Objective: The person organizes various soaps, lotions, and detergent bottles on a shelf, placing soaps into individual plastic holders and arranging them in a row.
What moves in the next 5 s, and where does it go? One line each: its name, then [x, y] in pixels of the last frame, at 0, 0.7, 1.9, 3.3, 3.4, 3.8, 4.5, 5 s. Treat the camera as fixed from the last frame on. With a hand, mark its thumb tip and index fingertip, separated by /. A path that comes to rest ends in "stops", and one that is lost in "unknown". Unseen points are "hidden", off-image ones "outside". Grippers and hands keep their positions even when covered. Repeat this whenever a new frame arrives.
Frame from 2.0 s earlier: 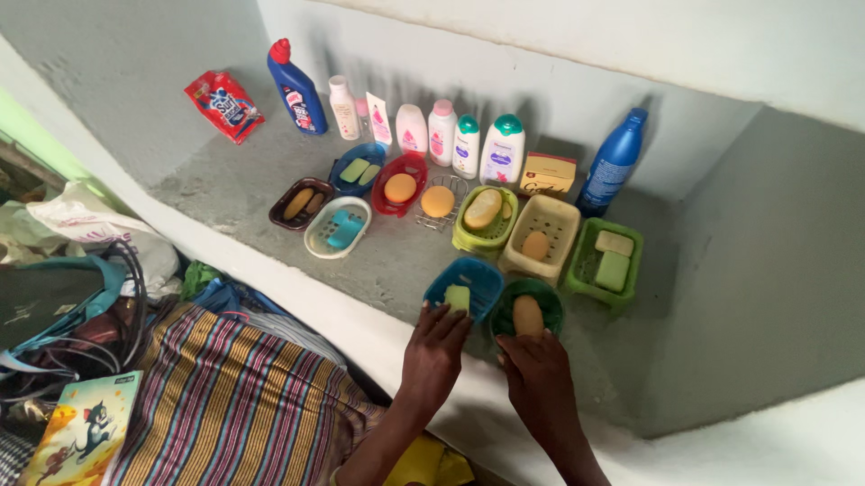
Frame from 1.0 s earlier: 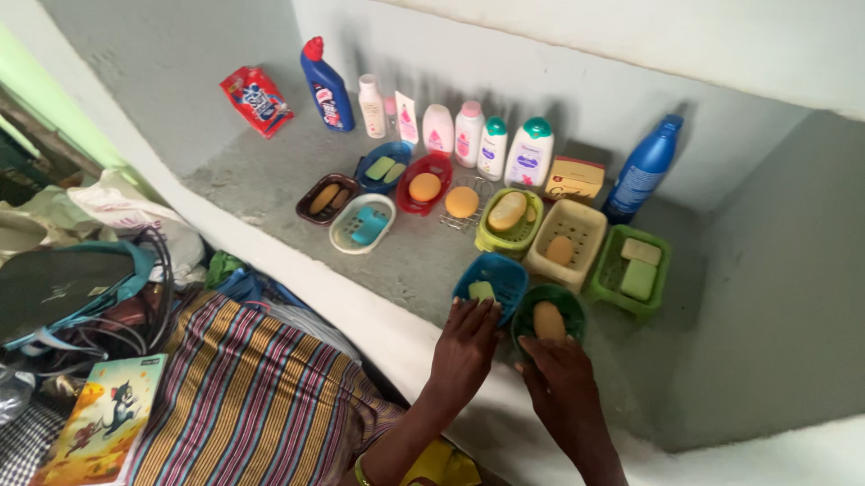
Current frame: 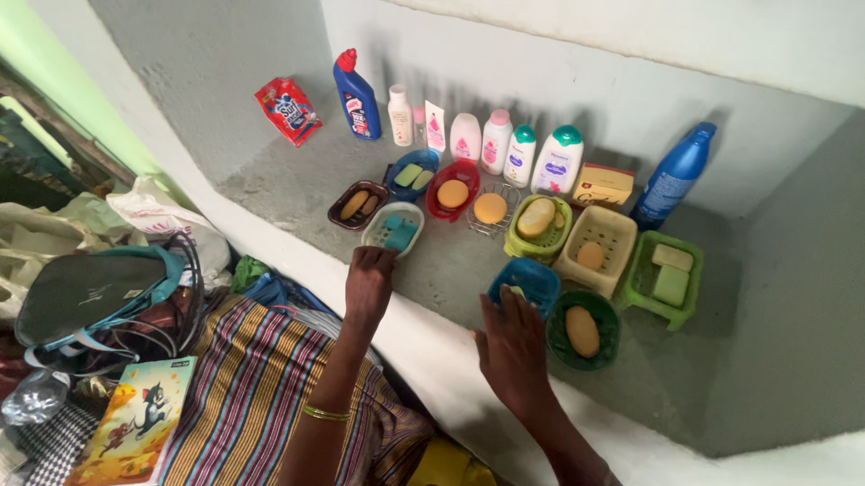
white soap dish with blue soap: [392, 231] [465, 263] [468, 262] [467, 252] [467, 253] [448, 249] [417, 234] [418, 236]
dark brown soap dish with brown soaps: [358, 205] [358, 205] [356, 200] [377, 216] [377, 216] [377, 214] [367, 212] [366, 215]
left hand: [388, 265]/[394, 249] [449, 301]/[461, 286] [364, 229]/[362, 215] [385, 250]/[380, 225] [384, 249]/[376, 224] [381, 245]/[378, 226] stops
right hand: [477, 331]/[486, 295] [506, 328]/[501, 309] [504, 325]/[500, 308] [433, 285]/[434, 269] [437, 284]/[437, 269] [432, 284]/[422, 270] [399, 269]/[390, 251] [398, 269]/[390, 253]

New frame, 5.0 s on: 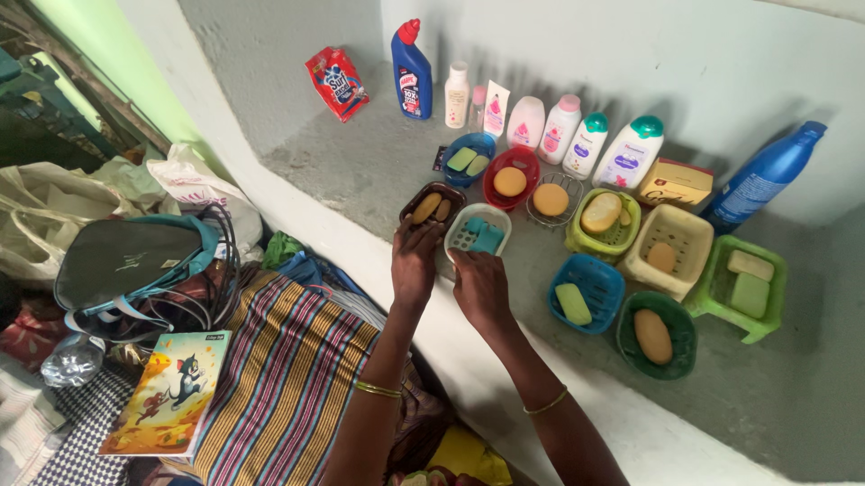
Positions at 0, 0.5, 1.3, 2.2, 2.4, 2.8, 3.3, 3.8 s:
blue soap dish with one green soap: [585, 293] [585, 293] [555, 276] [537, 271] stops
dark green soap dish with tan soap: [654, 335] [654, 335] [654, 335] [654, 335] [654, 335] [650, 346] [640, 341] [591, 303]
left hand: [435, 239]/[439, 225] [434, 240]/[436, 222] [435, 241]/[435, 223] [436, 242]/[430, 224] [431, 245]/[426, 226] [477, 291]/[456, 263] [559, 309]/[556, 281] [546, 309]/[548, 284]
right hand: [457, 267]/[449, 250] [501, 306]/[506, 281] [535, 318]/[533, 298] [523, 325]/[532, 293] [577, 355]/[583, 325] [614, 392]/[633, 360] [618, 387]/[616, 366] [571, 346]/[570, 326]

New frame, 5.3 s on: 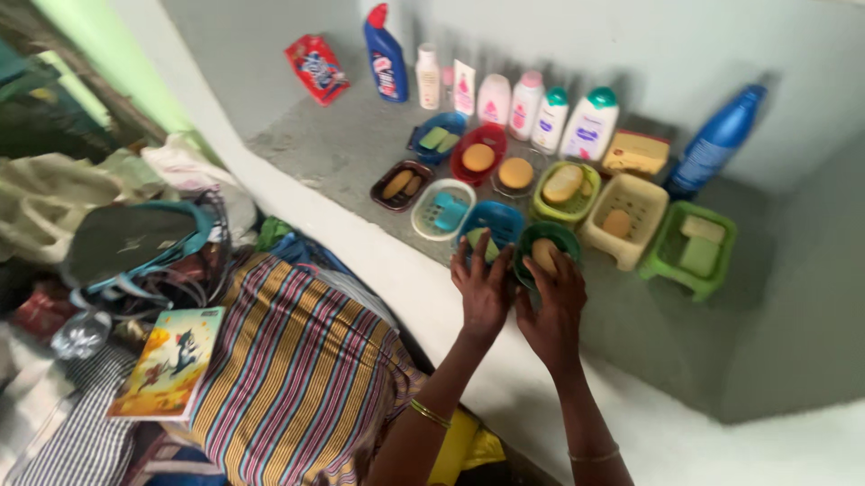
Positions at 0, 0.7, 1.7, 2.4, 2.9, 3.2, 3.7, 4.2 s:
left hand: [517, 280]/[511, 245] [514, 273]/[513, 245] [503, 273]/[504, 245] [503, 276]/[504, 250] [482, 279]/[493, 257] [483, 276]/[493, 255] [449, 271]/[447, 244] [437, 266]/[427, 236]

